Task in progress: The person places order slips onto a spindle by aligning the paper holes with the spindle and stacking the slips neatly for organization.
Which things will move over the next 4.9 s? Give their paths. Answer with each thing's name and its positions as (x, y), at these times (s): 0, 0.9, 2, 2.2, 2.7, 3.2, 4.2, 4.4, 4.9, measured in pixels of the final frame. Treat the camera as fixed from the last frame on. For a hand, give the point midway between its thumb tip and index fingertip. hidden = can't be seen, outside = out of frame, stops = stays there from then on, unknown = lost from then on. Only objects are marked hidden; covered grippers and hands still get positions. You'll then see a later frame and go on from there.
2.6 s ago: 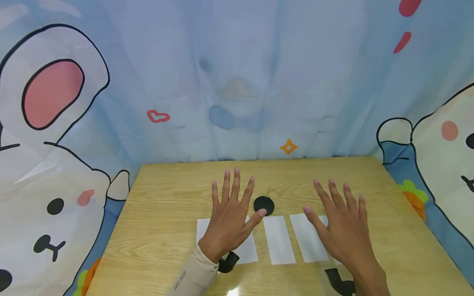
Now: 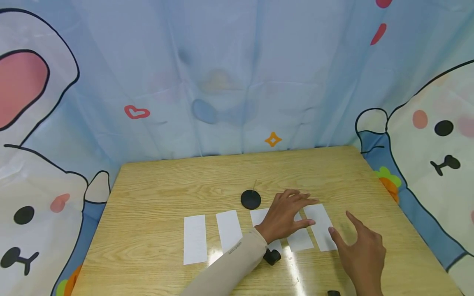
white paper order slip: (321, 227) (321, 227) (324, 227) (324, 227) (323, 227) (323, 227) (324, 224) (323, 224) (328, 219)
right hand: (350, 218) (350, 230) (345, 233) (344, 233) (342, 232) (342, 233) (342, 238) (341, 237) (348, 230)

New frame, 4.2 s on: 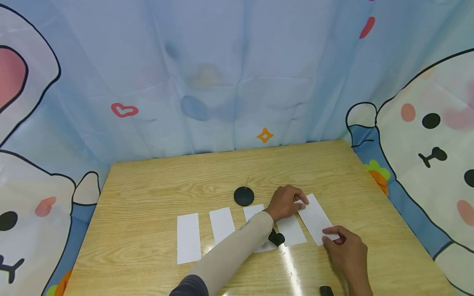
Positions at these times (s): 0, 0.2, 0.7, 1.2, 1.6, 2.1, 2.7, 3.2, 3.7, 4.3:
white paper order slip: (316, 219) (316, 219) (320, 214) (324, 210) (325, 205) (324, 197) (318, 190) (308, 183) (300, 177) (291, 172)
left hand: (317, 203) (318, 203) (318, 201) (318, 200) (317, 198) (316, 193) (310, 187) (301, 181) (294, 177) (286, 173)
right hand: (334, 232) (333, 231) (340, 224) (346, 215) (347, 209) (350, 199) (345, 191) (334, 183) (327, 176) (318, 171)

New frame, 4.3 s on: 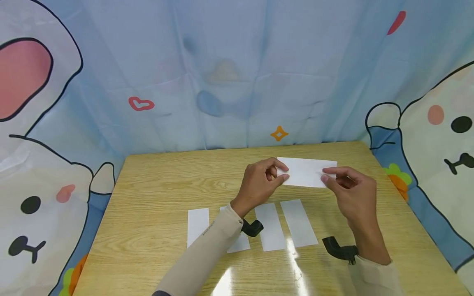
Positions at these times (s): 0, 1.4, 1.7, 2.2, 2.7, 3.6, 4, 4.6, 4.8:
white paper order slip: (306, 173) (284, 164) (280, 164) (277, 167) (275, 169) (274, 174) (272, 176) (271, 181) (270, 183)
left hand: (300, 173) (277, 164) (274, 164) (272, 166) (272, 167) (270, 172) (269, 175) (268, 179) (268, 181)
right hand: (334, 173) (311, 163) (307, 163) (302, 166) (300, 168) (298, 173) (296, 175) (294, 179) (293, 181)

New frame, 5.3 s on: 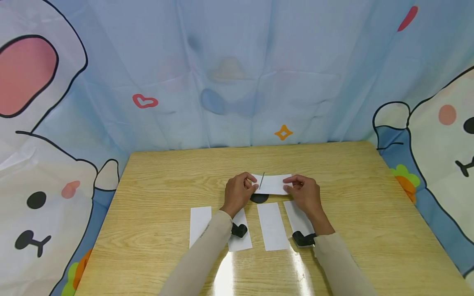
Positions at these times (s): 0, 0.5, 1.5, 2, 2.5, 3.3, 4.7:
left hand: (270, 182) (269, 184) (269, 186) (268, 186) (268, 184) (287, 188) (303, 190)
right hand: (296, 183) (295, 186) (297, 187) (297, 187) (298, 183) (308, 184) (328, 207)

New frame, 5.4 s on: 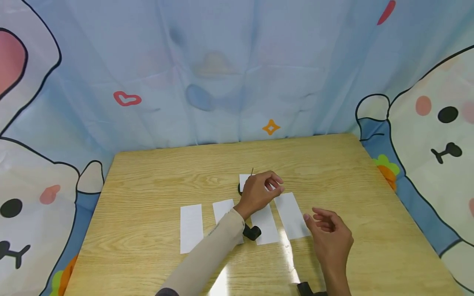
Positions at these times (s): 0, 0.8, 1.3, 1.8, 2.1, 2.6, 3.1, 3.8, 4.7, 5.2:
white paper order slip: (292, 216) (292, 216) (292, 216) (293, 216) (294, 216) (293, 216) (293, 214) (294, 213) (300, 210) (302, 209)
left hand: (294, 184) (298, 190) (300, 193) stops
right hand: (320, 209) (316, 220) (314, 225) (312, 226) (314, 226) (312, 223) (311, 222) (311, 220) (319, 219) (321, 217)

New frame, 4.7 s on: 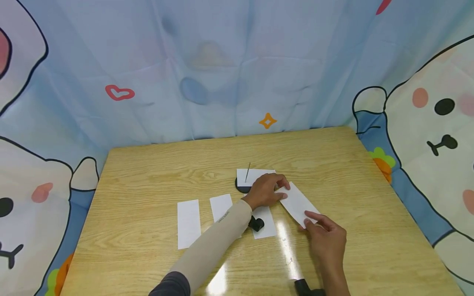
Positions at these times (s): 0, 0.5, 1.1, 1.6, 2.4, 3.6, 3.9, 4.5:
white paper order slip: (298, 205) (299, 203) (301, 199) (304, 190) (301, 177) (277, 160) (274, 158) (268, 155)
left hand: (300, 192) (298, 189) (297, 188) (298, 183) (292, 171) (269, 157) (266, 155) (261, 153)
right hand: (315, 213) (318, 211) (324, 204) (329, 195) (326, 181) (304, 161) (300, 158) (293, 154)

